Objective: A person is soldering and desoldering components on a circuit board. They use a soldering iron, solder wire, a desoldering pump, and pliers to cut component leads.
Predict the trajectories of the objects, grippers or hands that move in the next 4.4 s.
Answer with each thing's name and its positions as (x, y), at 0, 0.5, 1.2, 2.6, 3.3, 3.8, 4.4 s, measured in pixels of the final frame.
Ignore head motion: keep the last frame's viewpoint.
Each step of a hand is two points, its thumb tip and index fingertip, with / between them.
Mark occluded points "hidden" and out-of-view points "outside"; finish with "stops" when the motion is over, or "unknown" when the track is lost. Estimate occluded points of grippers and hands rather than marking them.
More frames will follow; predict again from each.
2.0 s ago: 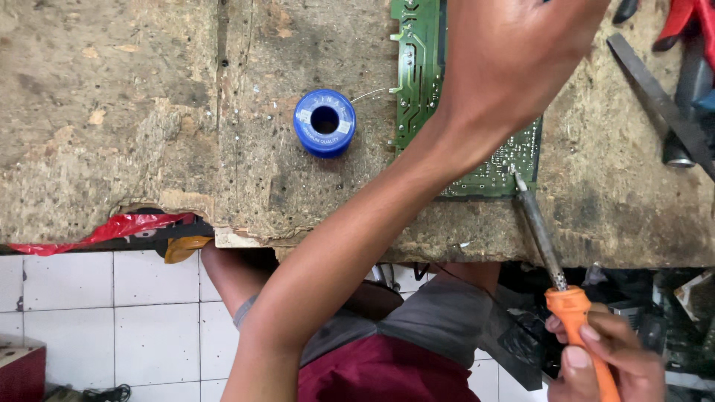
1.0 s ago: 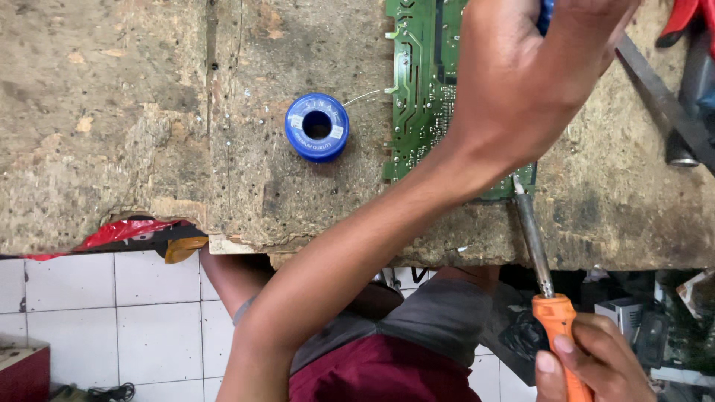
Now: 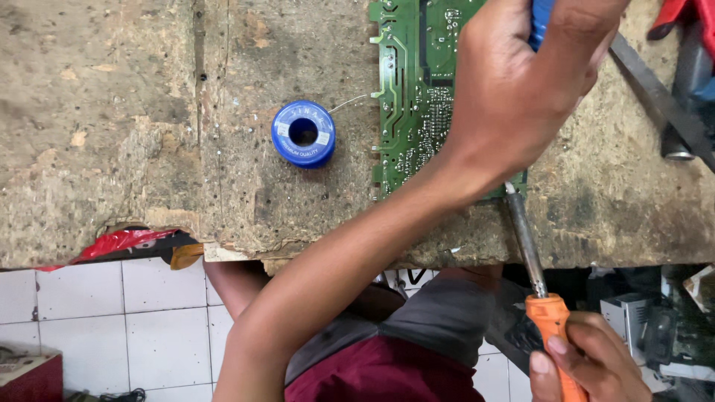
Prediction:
orange-handled soldering iron: (546, 309) (549, 316) outside outside (539, 317) (507, 313) (501, 314)
blue desoldering pump: (540, 22) (565, 15) (494, 295) hidden outside outside outside
left hand: (590, 4)/(586, 66) (627, 18)/(602, 63) (450, 282)/(446, 273) unknown
right hand: (542, 352)/(552, 339) (540, 359)/(552, 344) outside outside (532, 355)/(539, 338) (494, 346)/(488, 331) (480, 348)/(492, 337)

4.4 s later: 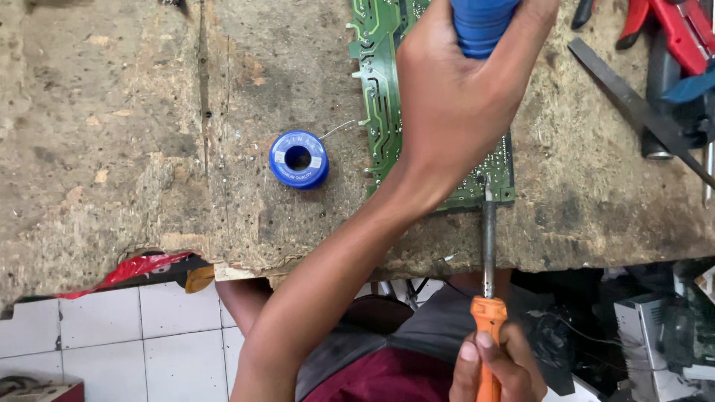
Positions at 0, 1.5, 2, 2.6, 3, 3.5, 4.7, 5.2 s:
orange-handled soldering iron: (488, 313) (516, 312) (515, 313) (518, 313) (548, 333) outside outside outside
blue desoldering pump: (483, 22) (527, 32) (542, 33) (547, 30) outside outside (130, 106) (130, 106)
left hand: outside/(488, 54) outside/(561, 26) outside/(571, 27) outside/(575, 38) outside/(563, 29) outside (397, 227)/(350, 188) (448, 262)/(412, 241)
right hand: (471, 347)/(481, 335) (491, 348)/(499, 340) (488, 347)/(499, 341) (489, 346)/(497, 343) (511, 364)/(521, 356) outside outside outside

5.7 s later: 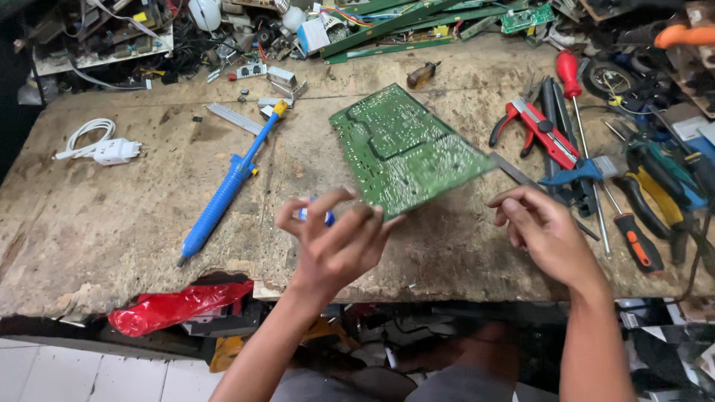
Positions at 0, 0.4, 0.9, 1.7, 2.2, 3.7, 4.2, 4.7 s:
green and brown circuit board: (404, 151) (407, 129) (387, 122) (422, 158) (388, 171) (399, 167) stops
red and black pliers: (516, 117) (516, 117) (516, 117) (516, 117) (516, 117) (516, 117) (491, 118) (457, 119)
left hand: (397, 215)/(381, 222) (377, 155)/(351, 160) (339, 135)/(311, 144) (363, 222)/(366, 241) (341, 227)/(353, 243) (302, 124)/(294, 122) (314, 166)/(315, 162) (305, 160)/(320, 159)
right hand: (506, 203)/(492, 208) (498, 191)/(500, 165) (432, 109)/(443, 108) (407, 111)/(403, 102) (403, 126)/(396, 103) (529, 149)/(521, 137) unknown

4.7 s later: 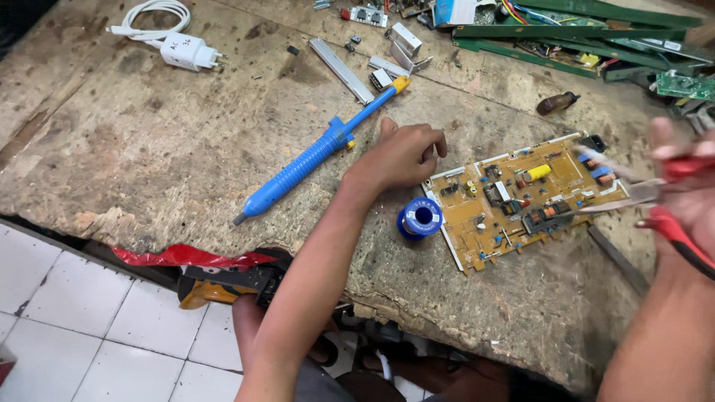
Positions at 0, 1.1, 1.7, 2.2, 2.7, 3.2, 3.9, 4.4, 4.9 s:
red and black pliers: (665, 195) (631, 214) (621, 198) (509, 134) (502, 140) (497, 144) (510, 145) (502, 143) (498, 142)
left hand: (425, 157)/(439, 161) (456, 152)/(446, 151) (438, 185)/(433, 173) (433, 191)/(448, 175) stops
right hand: outside/(709, 153) outside/(605, 146) (704, 131)/(701, 104) (555, 91)/(557, 104) (535, 103)/(551, 106) (503, 84)/(505, 96) (540, 96)/(533, 93) (539, 88)/(549, 72) (573, 86)/(560, 73)

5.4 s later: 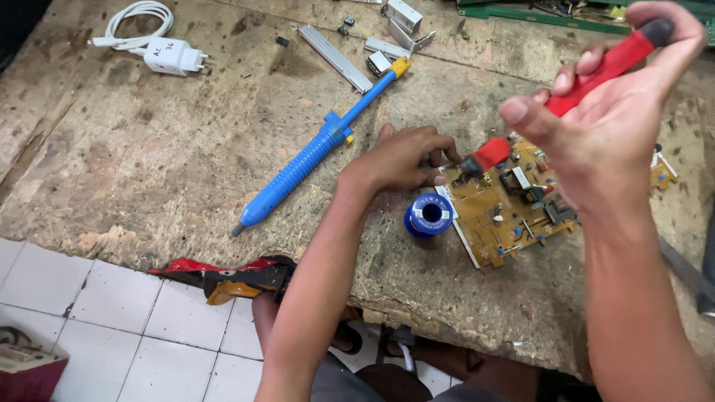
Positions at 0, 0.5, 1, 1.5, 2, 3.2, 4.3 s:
red and black pliers: (497, 148) (519, 126) (522, 137) (514, 129) (504, 131) (505, 145) (508, 144)
left hand: (444, 185)/(455, 169) (513, 167)/(517, 112) (452, 109)/(483, 96) (440, 173)/(448, 164) (439, 178)/(450, 164) (441, 178)/(459, 165) (448, 178)/(459, 170)
right hand: (520, 97)/(632, 20) (570, 64)/(588, 14) (531, 70)/outside (505, 56)/(586, 15) (497, 59)/(564, 38) (502, 86)/(574, 80) (504, 84)/(563, 64)

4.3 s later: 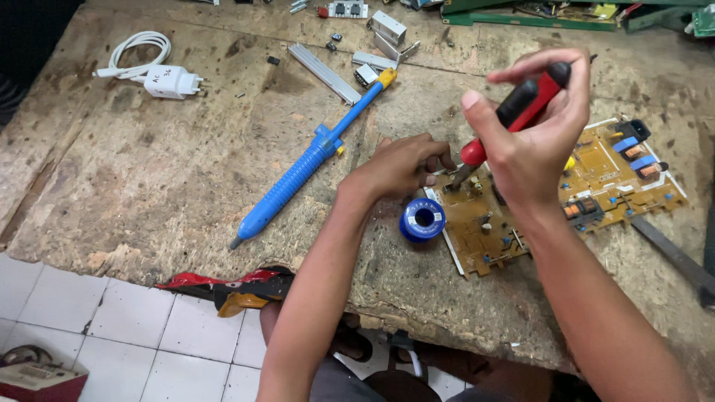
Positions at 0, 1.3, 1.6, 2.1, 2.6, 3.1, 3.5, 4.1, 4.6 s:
red and black pliers: (478, 147) (476, 151) (498, 133) (477, 140) (508, 121) (484, 126) (489, 152) (516, 168) (514, 190)
left hand: (436, 182)/(446, 173) (434, 176)/(453, 171) (427, 178)/(444, 175) (426, 179)/(450, 167) (437, 181)/(451, 171) (432, 181)/(446, 171) (475, 145)/(482, 140) (451, 126)/(459, 107) (435, 139)/(456, 108)
right hand: (470, 91)/(521, 69) (468, 91)/(484, 111) (518, 64)/(540, 89) (463, 87)/(480, 93) (539, 31)/(563, 65) (496, 53)/(520, 87) (509, 112)/(540, 89) (535, 115)/(532, 133) (545, 175)/(546, 182)

